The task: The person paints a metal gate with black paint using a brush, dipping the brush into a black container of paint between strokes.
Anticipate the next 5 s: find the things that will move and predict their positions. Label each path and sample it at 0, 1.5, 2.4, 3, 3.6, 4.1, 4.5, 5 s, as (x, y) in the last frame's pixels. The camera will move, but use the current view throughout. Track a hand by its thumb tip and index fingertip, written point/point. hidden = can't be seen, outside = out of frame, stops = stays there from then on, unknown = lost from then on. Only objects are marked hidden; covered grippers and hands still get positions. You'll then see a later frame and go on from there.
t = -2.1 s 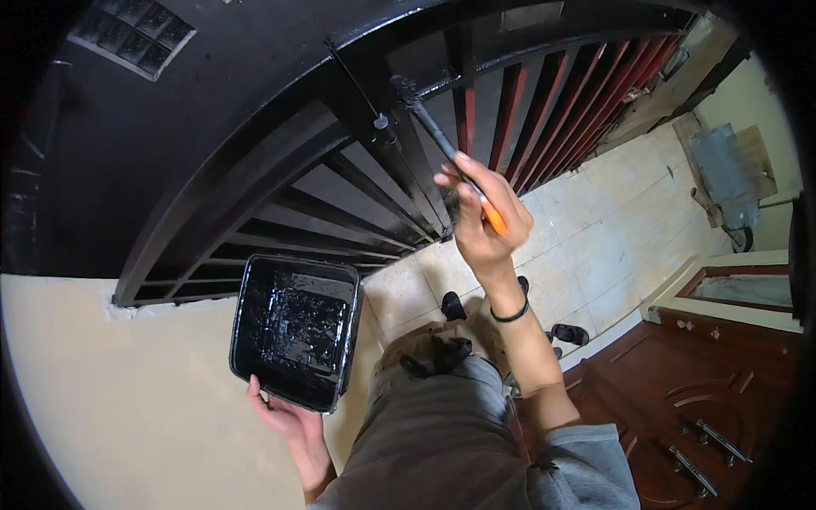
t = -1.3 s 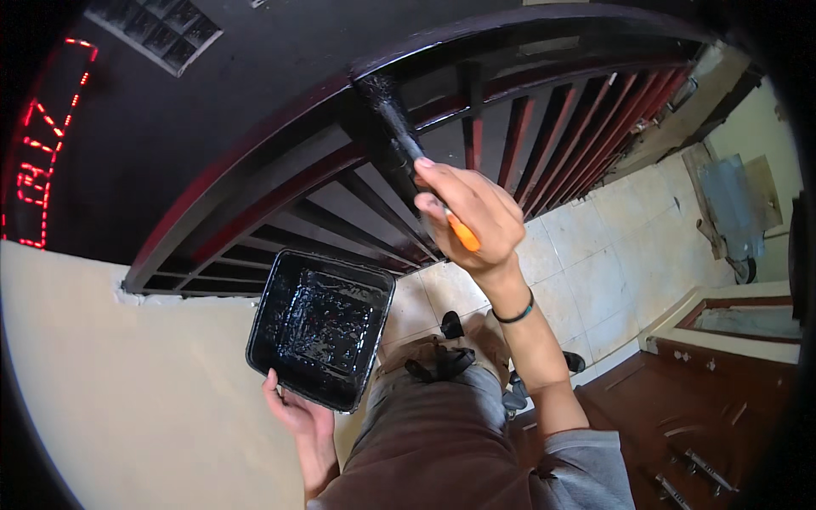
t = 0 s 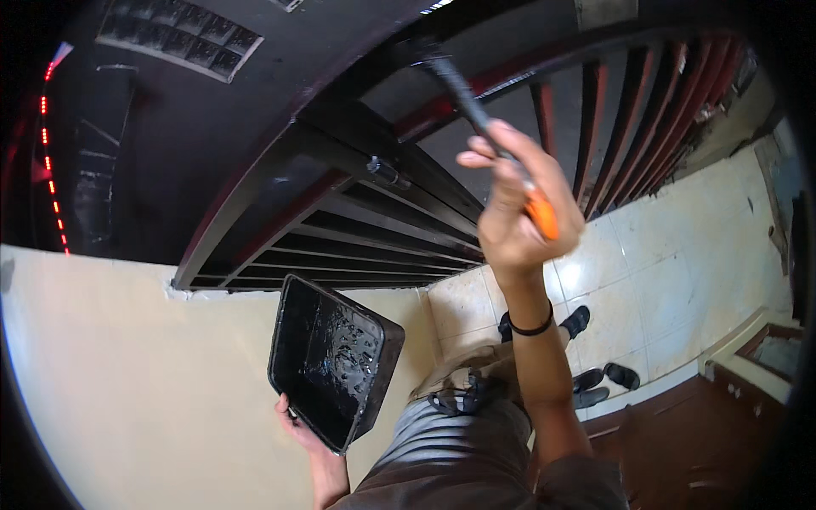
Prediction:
black square paint container: (334, 362) (344, 345) (528, 285) (566, 256) (536, 219) (527, 206) (593, 175) (632, 180)
paintbrush with orange-tipped handle: (485, 130) outside (698, 275) (701, 279) (713, 17) (680, 5) hidden (753, 138)
left hand: (281, 395)/(301, 368) (288, 393)/(316, 360) (436, 319)/(472, 292) (478, 280)/(503, 247) (429, 239)/(475, 216) (420, 232)/(463, 205) (491, 230)/(517, 188) (552, 255)/(565, 206)
right hand: (461, 161)/(480, 127) (574, 2)/outside (734, 244)/(703, 253) (721, 258)/(702, 260) unknown

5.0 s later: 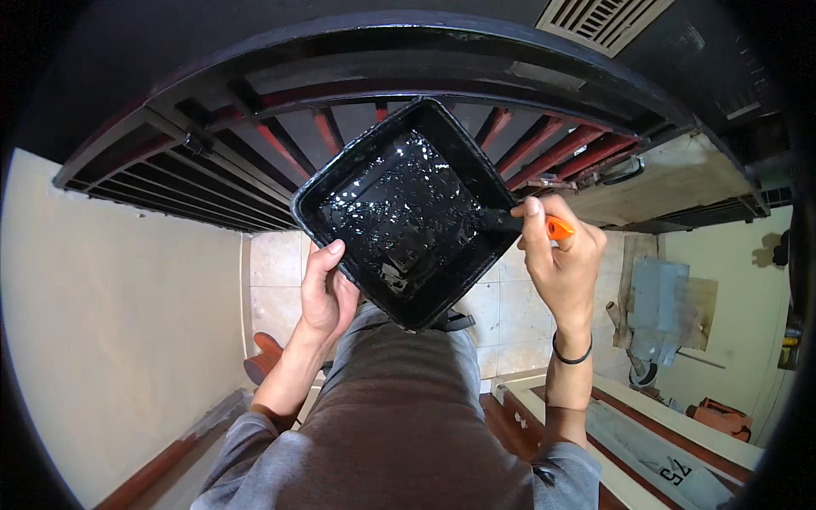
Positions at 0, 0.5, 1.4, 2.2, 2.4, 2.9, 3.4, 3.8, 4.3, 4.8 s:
black square paint container: (407, 213) (393, 222) (348, 221) (366, 221) (376, 220) (381, 220) (363, 219) (344, 214) (334, 215) (331, 217)
paintbrush with orange-tipped handle: (520, 223) (514, 252) (613, 154) (680, 175) (632, 151) (636, 147) (588, 135) (621, 154) (574, 130) (519, 119)
left hand: (327, 240)/(354, 213) (328, 247)/(342, 219) (272, 260)/(297, 231) (297, 258)/(322, 231) (310, 255)/(333, 228) (315, 252)/(336, 226) (289, 252)/(313, 226) (264, 243)/(293, 221) (254, 243)/(282, 221) (249, 246)/(281, 224)
right hand: (526, 205)/(525, 219) (556, 248)/(534, 244) (645, 180)/(623, 157) (686, 189)/(675, 167) (648, 167)/(639, 150) (638, 158)/(636, 146) (602, 153)/(600, 138) (631, 167)/(624, 149) (599, 147)/(592, 132) (543, 138)/(538, 126)

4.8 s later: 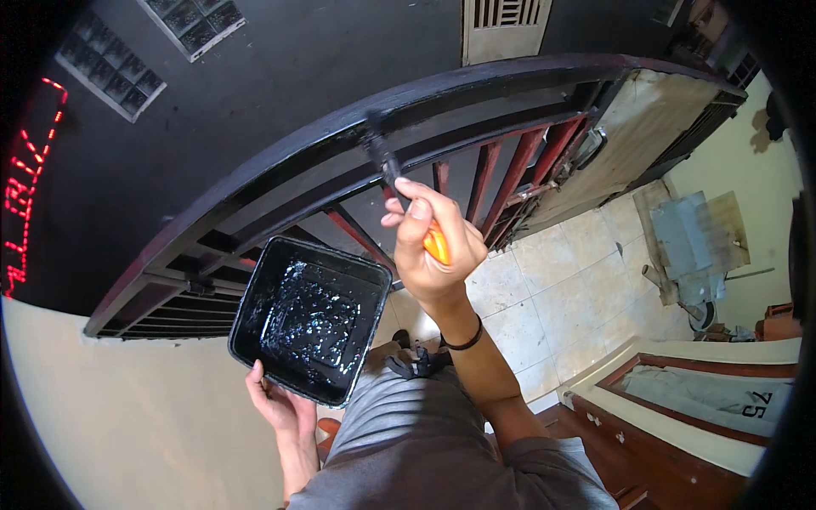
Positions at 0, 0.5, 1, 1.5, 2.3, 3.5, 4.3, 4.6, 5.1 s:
black square paint container: (311, 320) (298, 321) (290, 322) (292, 327) (386, 318) (481, 280) (498, 276) (486, 285) (459, 291)
paintbrush with orange-tipped handle: (403, 189) (422, 183) (407, 194) (406, 208) (674, 131) (636, 139) (622, 148) (652, 134) (571, 160)
left hand: (250, 364)/(273, 337) (238, 364)/(258, 338) (231, 357)/(251, 333) (232, 351)/(256, 331) (305, 361)/(329, 332) (429, 330)/(437, 299) (443, 328)/(453, 297) (430, 340)/(439, 307) (399, 348)/(411, 313)
right hand: (434, 197)/(429, 182) (415, 203)/(437, 179) (430, 200)/(430, 193) (427, 213)/(426, 207) (683, 140)/(672, 134) (651, 149)/(648, 141) (628, 152)/(629, 146) (650, 142)/(650, 136) (587, 168)/(587, 159)

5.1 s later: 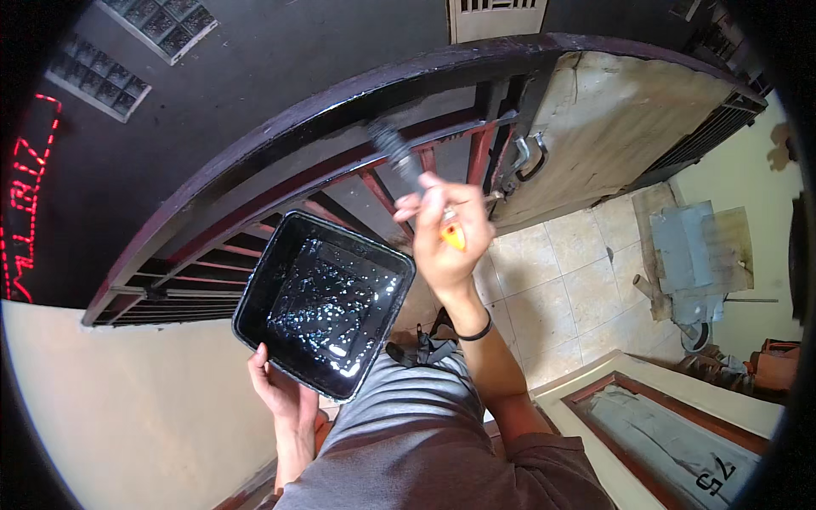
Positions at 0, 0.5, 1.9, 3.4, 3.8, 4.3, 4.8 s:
black square paint container: (324, 305) (310, 303) (206, 324) (215, 332) (219, 333) (215, 332) (203, 340)
paintbrush with orange-tipped handle: (418, 184) (381, 181) (184, 322) (273, 351) (275, 338) (307, 228) (277, 213)
left hand: (253, 346)/(282, 319) (244, 348)/(269, 323) (183, 347)/(199, 322) (198, 350)/(209, 325) (201, 353)/(212, 331) (181, 357)/(194, 337) (175, 370)/(183, 352)
right hand: (441, 191)/(446, 179) (418, 187)/(415, 175) (167, 309)/(188, 309) (277, 380)/(289, 350) (280, 355)/(287, 335) (316, 273)/(326, 220) (277, 242)/(289, 202)

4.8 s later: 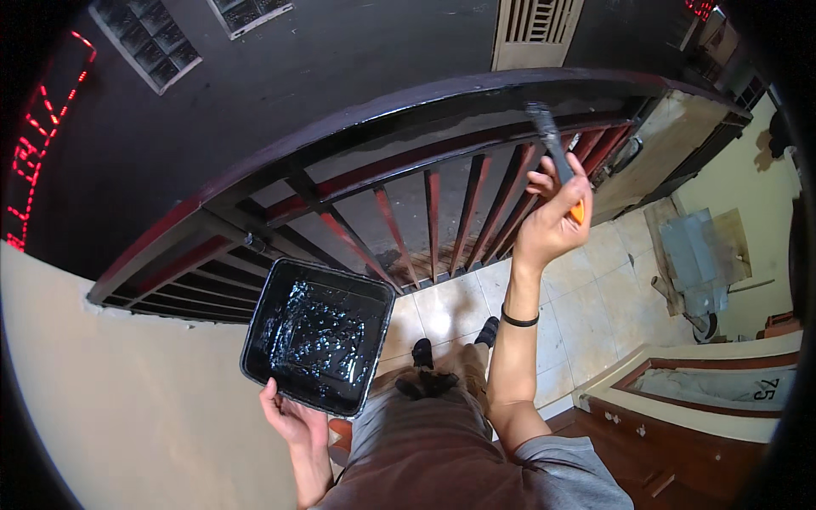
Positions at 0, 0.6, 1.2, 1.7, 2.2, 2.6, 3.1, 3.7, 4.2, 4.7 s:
black square paint container: (319, 337) (302, 340) (299, 336) (293, 337) (289, 335) (289, 337) (297, 335) (311, 328) (358, 308) (372, 305)
paintbrush with orange-tipped handle: (558, 159) (544, 159) (510, 164) (544, 180) (564, 175) (557, 170) (569, 163) (588, 151) (627, 139) (544, 170)
left hand: (268, 380)/(280, 355) (255, 383)/(268, 358) (249, 378)/(268, 351) (243, 374)/(265, 350) (240, 372)/(262, 347) (241, 375)/(260, 349) (247, 372)/(265, 345) (259, 365)/(277, 338) (304, 346)/(324, 320) (306, 346)/(335, 321)
right hand: (569, 178)/(560, 155) (558, 181)/(546, 159) (526, 178)/(518, 155) (555, 198)/(546, 173) (574, 198)/(561, 171) (572, 194)/(559, 171) (584, 187)/(571, 164) (591, 173)/(586, 151) (645, 161)/(627, 140) (571, 184)/(550, 164)

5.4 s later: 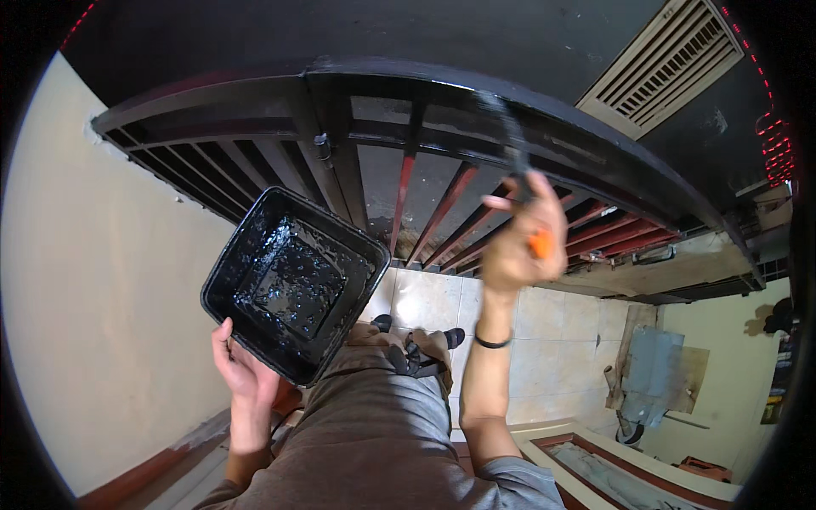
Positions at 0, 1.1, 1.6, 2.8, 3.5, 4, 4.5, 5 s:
black square paint container: (296, 286) (278, 288) (274, 287) (277, 277) (271, 283) (266, 285) (271, 282) (266, 276)
paintbrush with orange-tipped handle: (519, 170) (465, 139) (380, 144) (452, 211) (522, 217) (476, 223) (450, 238) (590, 236)
left hand: (220, 320)/(252, 294) (217, 332)/(240, 304) (216, 335)/(241, 307) (213, 318)/(246, 291) (208, 326)/(240, 297) (207, 327)/(237, 299) (203, 321)/(234, 291) (205, 315)/(231, 287)
right hand: (534, 209)/(529, 183) (459, 166)/(462, 141) (391, 172)/(394, 147) (446, 231)/(453, 212) (509, 235)/(511, 220) (466, 242)/(473, 223) (445, 250)/(450, 233) (586, 252)/(589, 239)

